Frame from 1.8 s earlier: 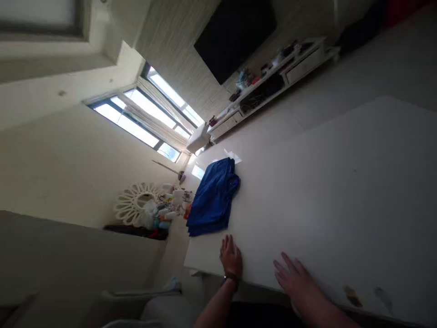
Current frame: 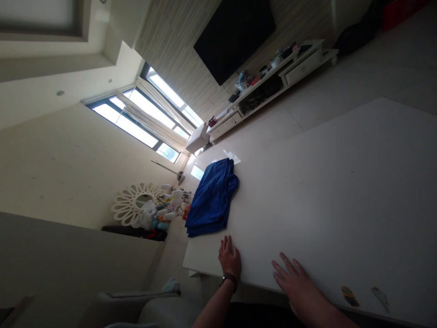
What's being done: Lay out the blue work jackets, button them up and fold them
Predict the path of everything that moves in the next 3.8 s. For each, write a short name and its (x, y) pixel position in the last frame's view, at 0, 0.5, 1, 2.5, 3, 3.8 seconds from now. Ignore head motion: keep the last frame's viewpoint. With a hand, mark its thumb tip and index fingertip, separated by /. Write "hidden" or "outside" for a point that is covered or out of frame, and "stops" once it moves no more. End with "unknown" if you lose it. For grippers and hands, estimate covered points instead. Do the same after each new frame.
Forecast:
left hand: (233, 248)/(229, 236) (231, 248)/(228, 237) (231, 249)/(228, 237) (231, 249)/(227, 237) (230, 249)/(227, 237) (217, 227)/(211, 218)
right hand: (291, 299)/(271, 274) (288, 301)/(270, 276) (293, 298)/(269, 276) (285, 294)/(267, 278) (285, 299)/(265, 278) (288, 282)/(275, 259)

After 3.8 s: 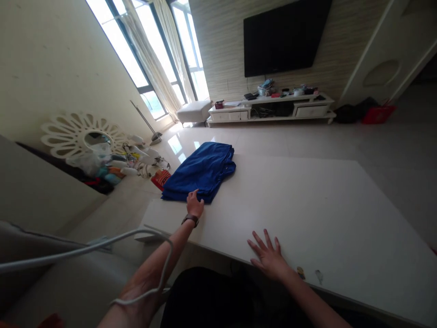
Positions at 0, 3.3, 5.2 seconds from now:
blue work jacket with yellow stripes: (201, 172) outside (293, 224)

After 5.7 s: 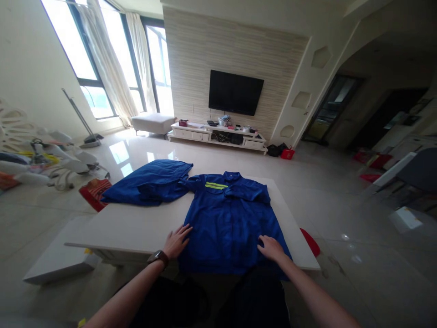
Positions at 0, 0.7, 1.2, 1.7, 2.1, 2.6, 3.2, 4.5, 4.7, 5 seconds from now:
left hand: (187, 237)/(192, 226) (184, 231)/(186, 221) (185, 231)/(187, 221) (182, 229)/(187, 222) (181, 225)/(184, 218) stops
right hand: (260, 246)/(259, 243) (235, 194)/(235, 191) (274, 219)/(273, 212) (266, 243)/(263, 232) (262, 237)/(259, 227) (263, 232)/(259, 224) stops

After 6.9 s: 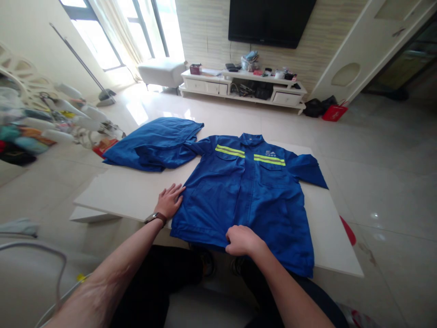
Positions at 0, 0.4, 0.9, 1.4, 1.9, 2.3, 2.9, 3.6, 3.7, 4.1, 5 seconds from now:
blue work jacket with yellow stripes: (244, 194) (245, 194) (245, 194) (245, 194) (244, 194) (245, 194) (243, 194) (243, 196) (242, 199) (243, 200) (235, 199)
right hand: (233, 247)/(230, 247) (232, 247)/(230, 248) (233, 246)/(231, 248) (231, 245)/(231, 248) (233, 244)/(231, 245) (234, 245)/(233, 249) (238, 235)/(235, 238) (303, 245)/(300, 238) (293, 245)/(290, 237) (283, 251)/(278, 239) (279, 238)/(279, 236)

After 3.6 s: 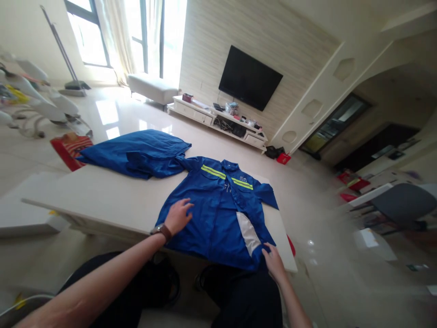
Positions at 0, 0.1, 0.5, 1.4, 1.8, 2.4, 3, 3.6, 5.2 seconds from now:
blue work jacket with yellow stripes: (220, 212) (219, 214) (221, 215) (213, 213) (211, 215) (216, 214) (217, 218) (217, 217) (223, 215)
left hand: (189, 218)/(193, 211) (200, 234)/(206, 223) (203, 221)/(204, 220) (193, 217)/(200, 207) (192, 216)/(200, 207) (188, 216)/(190, 219) (189, 217)/(189, 220) (188, 217)/(189, 220) (206, 208)/(206, 198)
right hand: (263, 251)/(261, 246) (257, 250)/(254, 246) (249, 257)/(245, 249) (247, 245)/(247, 244) (229, 198)/(231, 194) (227, 180)/(228, 176) (225, 179)/(226, 178) (225, 179)/(227, 178) (176, 278)/(175, 280)

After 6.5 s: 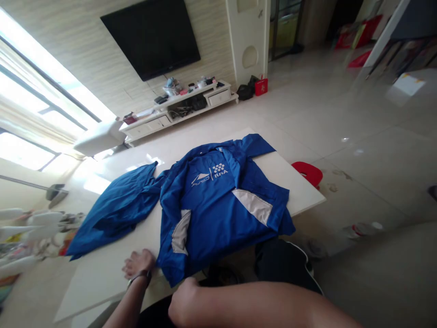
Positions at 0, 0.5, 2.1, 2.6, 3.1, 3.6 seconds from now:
right hand: (179, 325)/(178, 321) outside outside outside outside outside

